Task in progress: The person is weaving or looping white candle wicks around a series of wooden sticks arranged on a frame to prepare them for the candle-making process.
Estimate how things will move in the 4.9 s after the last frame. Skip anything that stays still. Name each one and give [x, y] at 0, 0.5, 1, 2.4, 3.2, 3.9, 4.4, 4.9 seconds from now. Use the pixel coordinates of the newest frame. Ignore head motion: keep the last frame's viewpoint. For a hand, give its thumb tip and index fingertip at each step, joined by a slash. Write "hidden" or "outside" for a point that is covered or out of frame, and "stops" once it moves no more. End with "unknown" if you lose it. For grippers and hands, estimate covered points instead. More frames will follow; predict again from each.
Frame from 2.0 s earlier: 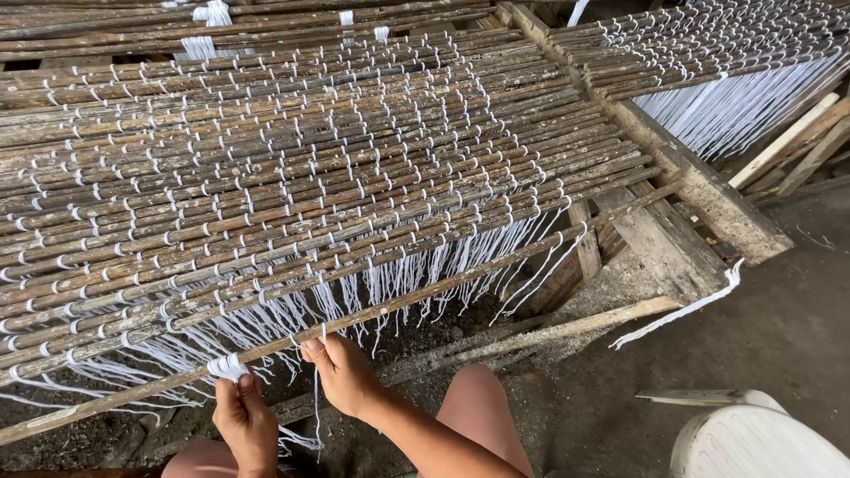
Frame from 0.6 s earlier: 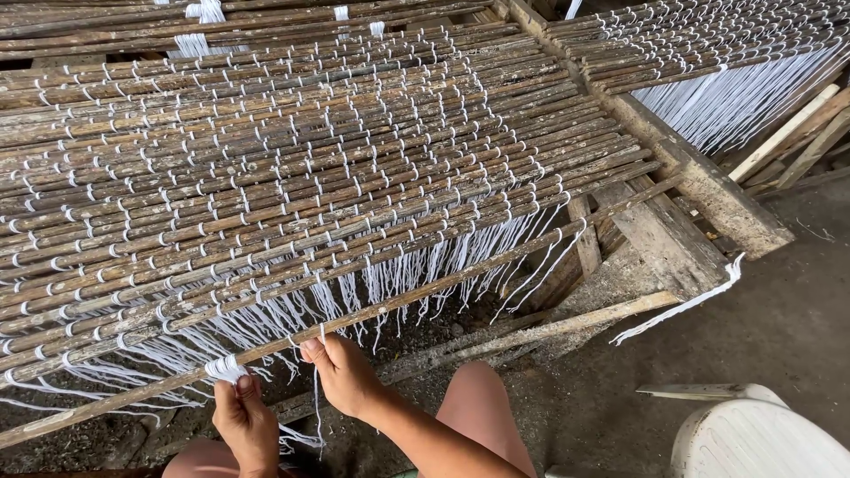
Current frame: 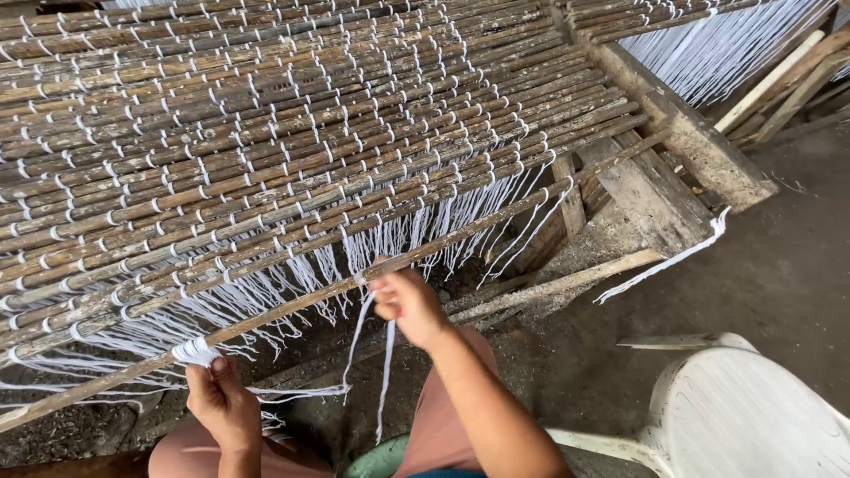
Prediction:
bundle of white wicks: [199, 355] [195, 354] [197, 352] [223, 344] [214, 357] [196, 356] [185, 362] [174, 360]
pair of white wicks: [388, 332] [490, 279] [483, 274] [492, 245] stops
pair of white wicks: hidden hidden hidden hidden [190, 405] [222, 415] [227, 413] [336, 365]
left hand: [216, 362]/[224, 379] [214, 359]/[223, 366] [214, 359]/[224, 372] [232, 355]/[229, 355] [225, 365]/[239, 363] [195, 367]/[215, 366] [184, 372]/[201, 371] [204, 374]/[206, 377]
right hand: [383, 277]/[388, 299] [503, 223]/[501, 234] [510, 215]/[491, 222] [342, 351]/[329, 353] [278, 332]/[267, 323] [299, 308]/[288, 316] [260, 338]/[260, 328] [343, 295]/[329, 311]

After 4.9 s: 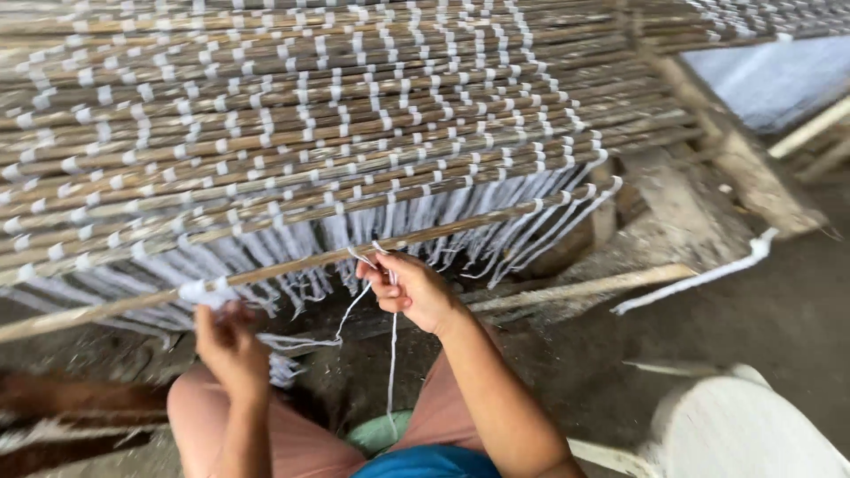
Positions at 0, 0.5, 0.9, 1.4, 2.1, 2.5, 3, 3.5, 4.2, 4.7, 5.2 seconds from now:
bundle of white wicks: [210, 296] [211, 299] [212, 300] [219, 300] [221, 293] [226, 291] [217, 304] [210, 306] stops
pair of white wicks: [385, 305] [471, 286] [459, 267] [460, 264] [468, 257] stops
pair of white wicks: hidden hidden hidden hidden hidden hidden [285, 303] [320, 315] [395, 288] stops
left hand: [234, 315]/[237, 317] [227, 304]/[240, 309] [229, 305]/[243, 312] [234, 312]/[246, 325] [241, 300]/[249, 313] [245, 298]/[247, 300] [229, 311]/[241, 313] [224, 311]/[242, 312] [228, 311]/[242, 308] [230, 313]/[239, 307] [230, 313]/[235, 309]
right hand: [377, 259]/[361, 272] [489, 225]/[479, 238] [469, 252]/[447, 273] [423, 278]/[427, 294] [425, 352]/[439, 317] [315, 294]/[309, 300] [292, 277]/[285, 273] [324, 274]/[314, 279] [429, 237]/[403, 252] [411, 269]/[404, 294] [408, 276]/[405, 294]

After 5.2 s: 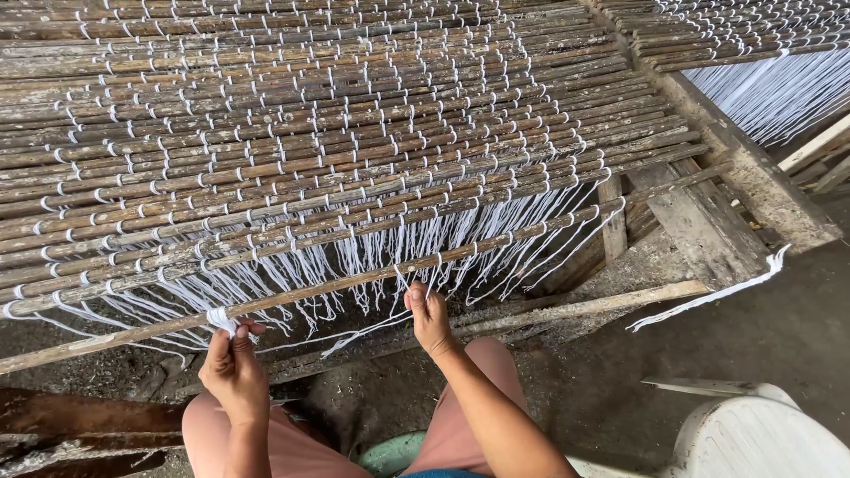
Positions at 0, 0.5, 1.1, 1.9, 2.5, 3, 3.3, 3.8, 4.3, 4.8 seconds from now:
bundle of white wicks: [223, 323] [224, 326] [222, 329] [218, 331] [220, 333] [217, 335] [216, 336] [215, 336] stops
left hand: [243, 329]/[248, 325] [244, 334]/[251, 330] [242, 336]/[248, 333] [236, 337]/[248, 349] [237, 335]/[244, 352] [237, 336]/[243, 340] [238, 337]/[243, 349] [239, 338]/[248, 348] [237, 340]/[246, 347] [222, 347]/[235, 344]

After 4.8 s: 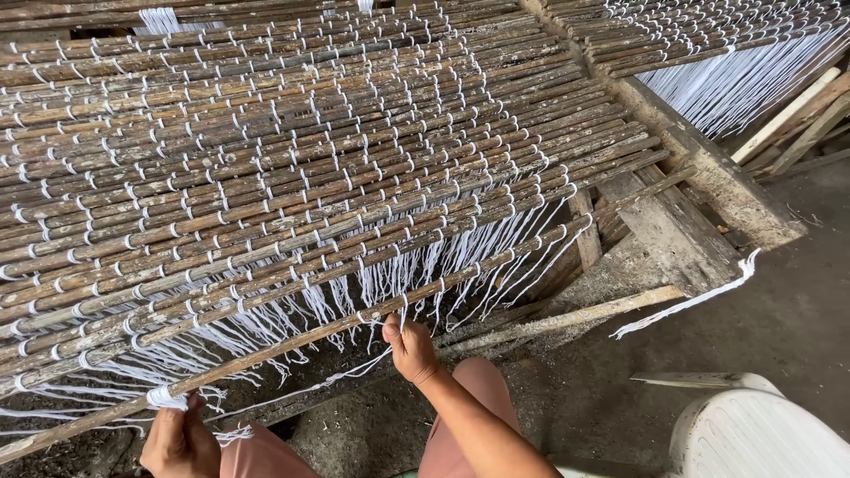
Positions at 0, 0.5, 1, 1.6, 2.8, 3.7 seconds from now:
pair of white wicks: [386, 337] [388, 338] [390, 338] [391, 344] [394, 355] [397, 352]
left hand: [184, 408]/[198, 403] [187, 405]/[197, 393] [186, 404]/[200, 396] [194, 400]/[199, 394] [195, 401]/[192, 392] [186, 390]/[206, 397]
right hand: [388, 326]/[388, 339] [384, 332]/[384, 346] [385, 339]/[384, 352] [384, 346]/[385, 359] [384, 368]/[388, 377] [388, 368]/[387, 363]

